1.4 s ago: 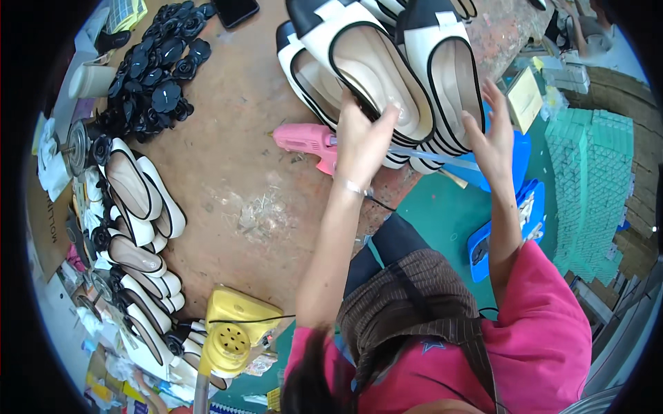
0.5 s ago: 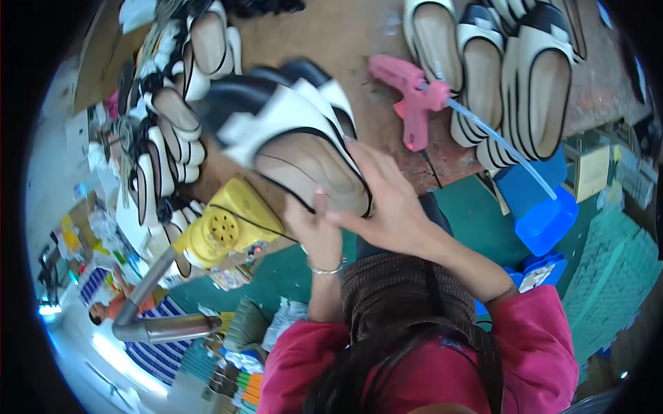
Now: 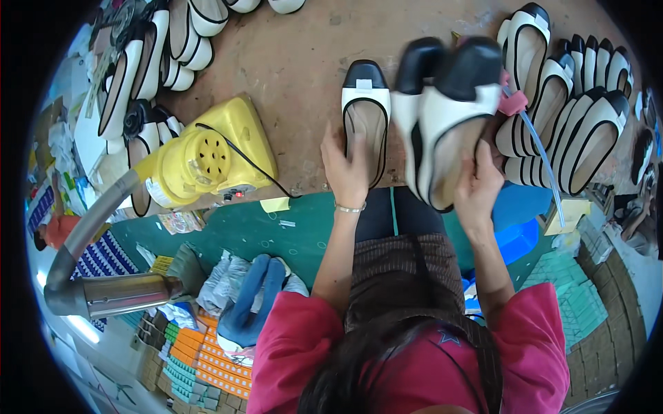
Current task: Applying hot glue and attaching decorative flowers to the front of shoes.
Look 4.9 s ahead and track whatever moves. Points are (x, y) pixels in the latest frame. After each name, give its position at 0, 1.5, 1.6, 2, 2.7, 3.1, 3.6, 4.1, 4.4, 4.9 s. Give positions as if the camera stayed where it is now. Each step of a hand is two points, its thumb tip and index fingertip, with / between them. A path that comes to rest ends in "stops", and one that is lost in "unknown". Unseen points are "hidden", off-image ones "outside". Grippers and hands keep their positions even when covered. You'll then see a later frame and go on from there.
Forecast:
pink hot glue gun: (510, 98) (510, 98) (510, 98) (510, 98) (510, 98) (510, 98) (552, 142) (551, 154) (521, 140) (506, 130)
white flat shoe with black toe: (366, 119) (290, 137) (276, 141) stops
white flat shoe with black toe: (414, 114) (327, 118) (312, 121) (316, 119) (319, 131) stops
white flat shoe with black toe: (458, 119) (363, 123) stops
white flat shoe with black toe: hidden (506, 42) (506, 42) (522, 49) (405, 120) (405, 120) (405, 120) (411, 119) (407, 118) (416, 121)
white flat shoe with black toe: hidden (533, 41) (528, 39) (554, 38) (452, 107) (399, 130) (458, 128) (471, 125) stops
left hand: (351, 138)/(332, 123) (358, 134)/(344, 131) (343, 135)/(329, 136) (348, 139)/(333, 135) (359, 139)/(327, 122) (393, 156)/(391, 136) (440, 153)/(427, 110) (447, 148)/(438, 114) (445, 151)/(423, 116) (438, 164)/(426, 132)
right hand: (467, 150)/(468, 138) (510, 47)/(522, 43) (498, 49)/(518, 47) (524, 38)/(541, 53) (421, 144)/(431, 149) (486, 123)/(487, 120) (522, 158)/(535, 146) (524, 181)/(536, 167) (502, 166)/(508, 151) (493, 157)/(499, 137)

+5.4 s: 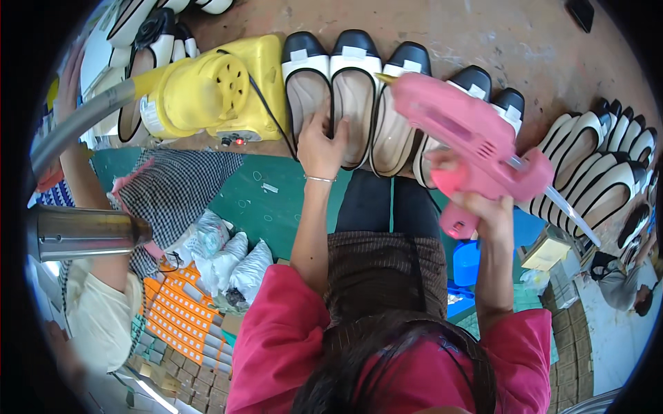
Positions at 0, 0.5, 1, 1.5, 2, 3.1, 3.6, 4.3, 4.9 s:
pink hot glue gun: (464, 140) (363, 97) (351, 93) (362, 98) (404, 99) (456, 122) (458, 126) (519, 159) (498, 155)
white flat shoe with black toe: (396, 114) (396, 114) (396, 114) (396, 114) (396, 114) (396, 114) (404, 90) (399, 106) (399, 106)
left hand: (347, 120)/(328, 100) (323, 91)/(312, 75) (323, 93)/(313, 74) (324, 100)/(313, 76) (370, 94)/(363, 72) (397, 118)/(388, 95) (415, 106)/(413, 85) (424, 138)/(417, 111) (464, 130)/(470, 108)
right hand: (457, 194)/(451, 152) (371, 141)/(363, 127) (358, 128)/(366, 121) (367, 146)/(370, 145) (401, 140)/(402, 134) (444, 166)/(442, 158) (444, 164)/(445, 160) (486, 190)/(484, 179) (474, 174)/(478, 173)

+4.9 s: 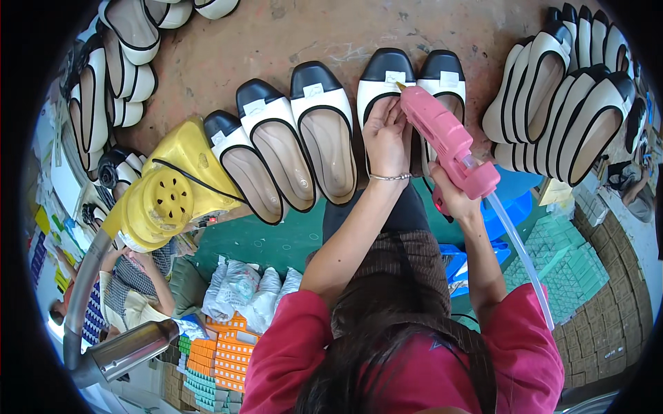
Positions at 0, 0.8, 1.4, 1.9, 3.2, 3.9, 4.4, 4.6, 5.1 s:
pink hot glue gun: (445, 138) (495, 144) (489, 140) (571, 68) outside stops
white flat shoe with black toe: (383, 103) (382, 119) stops
white flat shoe with black toe: (442, 101) (442, 101) (444, 106) (434, 115) stops
black decorative flower: hidden hidden hidden hidden outside (272, 158) (209, 152) (211, 143) (215, 142)
left hand: (402, 121)/(401, 93) (424, 133)/(427, 113) (449, 126)/(443, 92) (449, 148)/(451, 120) (414, 138)/(413, 107) (275, 170)/(288, 148) (244, 160)/(240, 144) (243, 147)/(237, 133) (235, 157)/(241, 146)
right hand: (430, 165)/(435, 161) (474, 168)/(476, 166) (472, 166)/(475, 160) (571, 91)/(558, 68) outside (302, 164)/(284, 146) (225, 143)/(215, 138) (225, 137)/(216, 131) (264, 29)/(260, 23)

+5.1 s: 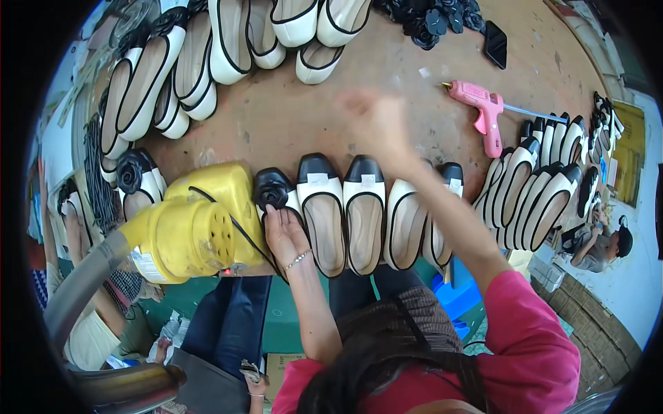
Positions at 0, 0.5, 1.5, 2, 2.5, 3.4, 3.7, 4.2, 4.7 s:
white flat shoe with black toe: (322, 213) (322, 213) (320, 200) (320, 202) (325, 210) stops
white flat shoe with black toe: (364, 213) (364, 213) (364, 213) (364, 213) (364, 213) (364, 198) (363, 197) (367, 201) (366, 208)
black decorative flower: hidden (415, 48) (320, 181) (321, 175) stops
black decorative flower: hidden hidden hidden (404, 40) (383, 76) (388, 179) (371, 172) stops
black decorative flower: hidden hidden hidden hidden hidden hidden hidden (439, 36) (408, 154)
left hand: (266, 213)/(271, 204) (305, 231)/(297, 219) (323, 206)/(321, 192) (315, 189)/(325, 189) (330, 223)/(331, 205) (364, 211)/(360, 197) (370, 191)/(370, 188) (360, 196)/(369, 196) (378, 192)/(384, 172)
right hand: (348, 111)/(343, 103) (417, 46)/(421, 39) (332, 183)/(329, 170) (334, 173)/(330, 162) (404, 82)/(387, 73) (396, 184)/(395, 172) (378, 178)/(375, 166) (436, 65)/(432, 55) (421, 145)/(416, 129)

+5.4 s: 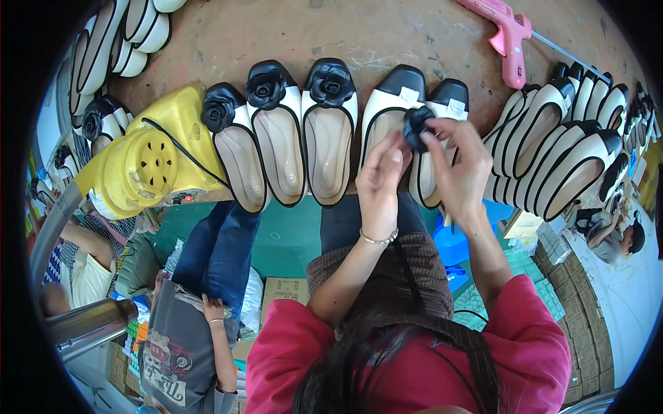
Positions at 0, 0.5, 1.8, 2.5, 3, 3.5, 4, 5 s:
white flat shoe with black toe: (236, 147) (236, 147) (236, 147) (236, 147) (236, 147) (236, 147) (231, 145) (372, 123)
white flat shoe with black toe: (278, 132) (278, 132) (278, 132) (278, 132) (278, 132) (278, 132) (278, 132) (431, 127)
white flat shoe with black toe: (329, 130) (329, 130) (329, 130) (329, 130) (329, 130) (329, 130) (329, 130) (271, 124)
white flat shoe with black toe: (440, 140) (440, 140) (440, 140) (436, 126) (434, 128) (436, 128) (455, 148) hidden
black decorative flower: (266, 89) (266, 89) (266, 89) (266, 89) (266, 89) (266, 89) (266, 89) (496, 76)
black decorative flower: (330, 85) (330, 85) (330, 85) (330, 85) (330, 85) (330, 85) (330, 85) (253, 81)
black decorative flower: (420, 128) (410, 90) hidden (401, 90) stops
black decorative flower: hidden hidden (423, 88) (476, 114) (453, 103) (453, 104) (492, 114) hidden
left hand: (397, 154)/(398, 136) (403, 111)/(407, 106) (398, 97)/(407, 89) (444, 136)/(440, 123) (440, 112)/(450, 107) (445, 127)/(452, 124) (242, 184)/(221, 176) (269, 176)/(264, 162)
right hand: (429, 135)/(435, 124) (417, 97)/(418, 90) (462, 94)/(473, 73) (482, 126)/(490, 117) (458, 112)/(461, 106) (459, 122)/(471, 105) (453, 172)/(454, 168) (403, 184)/(406, 161)

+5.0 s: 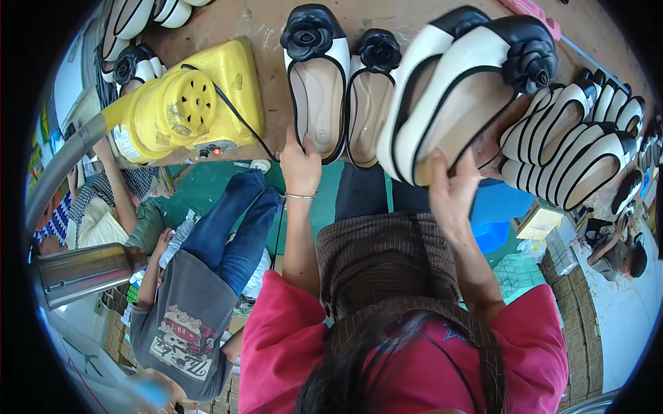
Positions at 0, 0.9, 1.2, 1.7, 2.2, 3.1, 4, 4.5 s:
white flat shoe with black toe: (416, 91) hidden hidden outside outside stops
white flat shoe with black toe: (471, 101) hidden hidden outside outside stops
white flat shoe with black toe: (316, 83) (397, 84) (326, 57) outside outside stops
white flat shoe with black toe: (372, 98) hidden hidden outside (278, 15) stops
white flat shoe with black toe: hidden hidden hidden outside (265, 3) stops
black decorative flower: (307, 38) (401, 66) (293, 33) hidden hidden hidden hidden hidden
white flat shoe with black toe: (595, 172) (595, 172) (595, 172) (595, 172) (595, 172) (611, 222) (430, 85) (411, 92)
white flat shoe with black toe: hidden hidden hidden (575, 148) (575, 148) (599, 198) (387, 91) (380, 140)
white flat shoe with black toe: hidden hidden hidden hidden (575, 159) (602, 175) (367, 96) (359, 88)
white flat shoe with black toe: hidden hidden hidden hidden (564, 168) (597, 162) (327, 98) (309, 83)
left hand: (304, 135)/(301, 122) (356, 149)/(344, 114) (334, 140)/(328, 107) (183, 45)/(191, 46) (469, 84)/(455, 43) (583, 242)/(603, 187) (328, 115)/(303, 102) (340, 119)/(328, 87)
right hand: (441, 152)/(444, 132) (410, 154)/(404, 113) (345, 130)/(372, 77) (211, 21)/outside (592, 202)/(610, 212) (572, 217)/(580, 201) (434, 153)/(429, 123) (421, 144)/(423, 124)

